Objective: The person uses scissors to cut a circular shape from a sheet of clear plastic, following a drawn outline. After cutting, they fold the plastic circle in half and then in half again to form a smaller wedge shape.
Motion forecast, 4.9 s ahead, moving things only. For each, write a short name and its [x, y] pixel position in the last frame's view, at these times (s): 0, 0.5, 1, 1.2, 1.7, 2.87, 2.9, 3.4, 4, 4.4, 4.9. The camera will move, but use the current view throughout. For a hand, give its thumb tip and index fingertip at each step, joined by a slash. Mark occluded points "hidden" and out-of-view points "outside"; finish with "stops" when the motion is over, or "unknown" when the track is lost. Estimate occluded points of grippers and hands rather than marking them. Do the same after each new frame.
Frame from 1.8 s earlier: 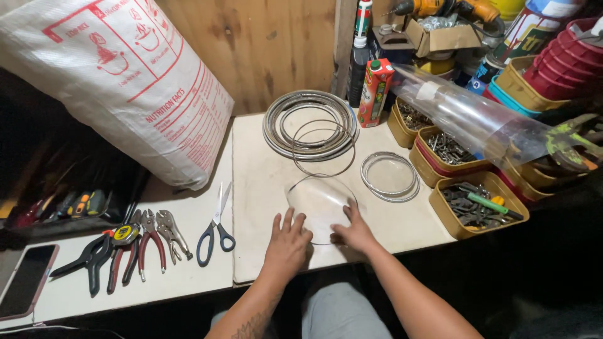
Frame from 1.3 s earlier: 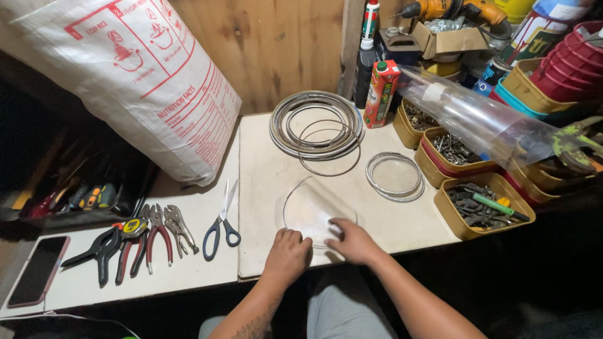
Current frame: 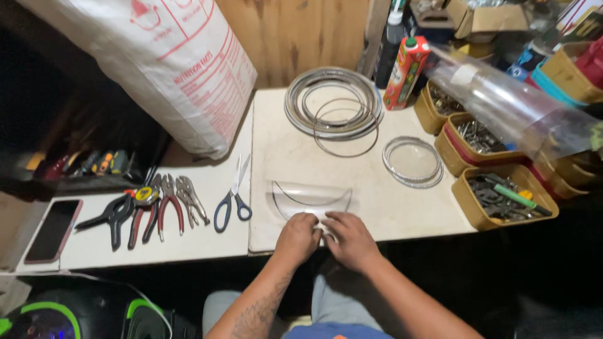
left hand: [319, 231]/[317, 225] [310, 236]/[309, 229] [307, 229]/[305, 228] [307, 227]/[304, 227] [307, 226]/[303, 226] [308, 225]/[309, 228] [308, 226]/[309, 230] [310, 227]/[305, 227] [308, 223]/[305, 226] [309, 226]/[311, 228] [316, 227]/[311, 226]
right hand: [327, 236]/[322, 221] [321, 237]/[319, 227] [318, 230]/[317, 226] [318, 229]/[317, 225] [317, 227]/[320, 224] [318, 230]/[320, 224] [320, 231]/[320, 224] [319, 228]/[320, 225] [319, 224]/[325, 224] [321, 231]/[320, 226] [324, 229]/[325, 227]

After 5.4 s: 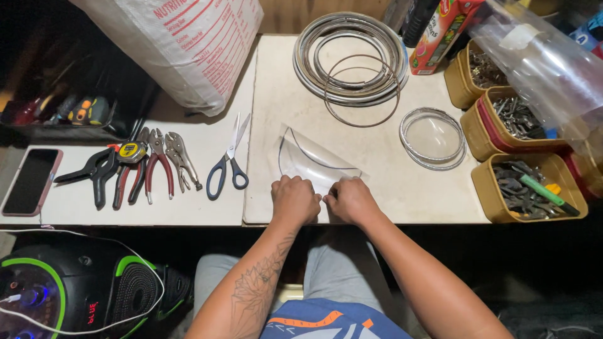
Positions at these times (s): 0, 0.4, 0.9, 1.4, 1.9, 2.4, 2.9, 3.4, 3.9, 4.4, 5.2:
clear plastic sheet with drawn circle: [318, 165] [321, 165] [322, 165] [322, 160] [324, 163] [322, 167] [323, 162] [325, 159] [330, 166] stops
left hand: [318, 198]/[310, 195] [315, 200]/[314, 192] [321, 201]/[316, 198] [321, 196]/[315, 195] [318, 200]/[320, 194] [315, 205]/[312, 200] [316, 198]/[311, 196] [315, 193]/[313, 192] [317, 205]/[317, 206] [322, 201]/[315, 199] [316, 202]/[316, 197]
right hand: [327, 197]/[333, 197] [323, 200]/[326, 197] [329, 204]/[331, 200] [332, 198]/[336, 197] [330, 203]/[331, 197] [332, 210]/[331, 204] [329, 203]/[332, 201] [326, 197]/[333, 198] [332, 215]/[332, 204] [333, 207]/[335, 206] [330, 209]/[331, 205]

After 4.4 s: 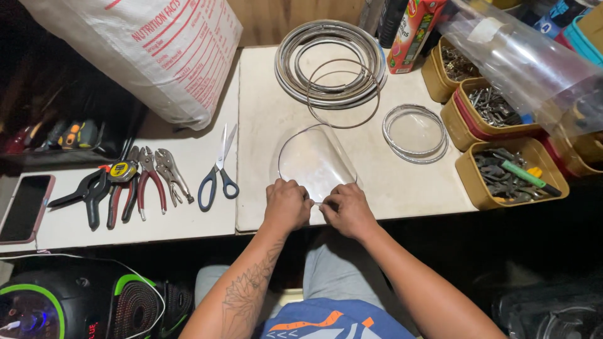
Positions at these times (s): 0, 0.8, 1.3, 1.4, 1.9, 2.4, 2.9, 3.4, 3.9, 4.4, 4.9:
left hand: [311, 202]/[305, 202] [305, 203]/[305, 199] [313, 209]/[307, 206] [313, 207]/[307, 205] [313, 204]/[306, 202] [297, 207]/[295, 207] [310, 210]/[305, 209] [304, 201]/[302, 204] [302, 211]/[302, 209] [309, 209]/[304, 208] [307, 205]/[305, 203]
right hand: [323, 207]/[325, 206] [319, 209]/[321, 205] [323, 216]/[324, 210] [324, 214]/[324, 209] [321, 205]/[327, 206] [322, 220]/[322, 214] [322, 214]/[325, 214] [318, 209]/[324, 211] [321, 225]/[324, 216] [322, 216]/[324, 215] [319, 208]/[326, 209]

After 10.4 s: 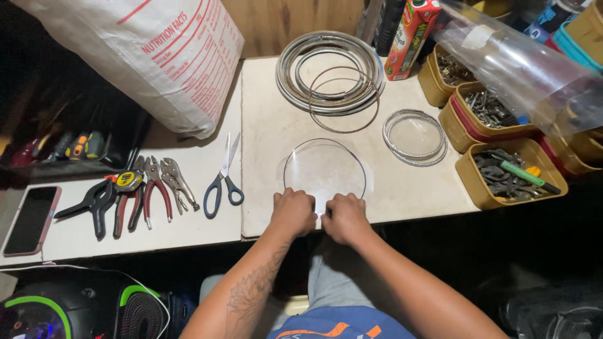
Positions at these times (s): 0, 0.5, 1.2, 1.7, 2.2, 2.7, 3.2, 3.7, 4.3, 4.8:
left hand: [315, 215]/[312, 212] [311, 224]/[308, 220] [312, 216]/[306, 219] [306, 220]/[307, 219] [315, 219]/[309, 217] [319, 217]/[312, 210] [315, 228]/[312, 223] [318, 219]/[311, 218] [309, 219]/[304, 215] [319, 224]/[313, 222]
right hand: [323, 218]/[330, 217] [327, 231]/[326, 223] [323, 220]/[330, 223] [323, 234]/[324, 222] [327, 225]/[330, 223] [321, 216]/[330, 215] [328, 231]/[330, 224] [329, 222]/[335, 224] [326, 233]/[327, 223] [331, 228]/[332, 224]

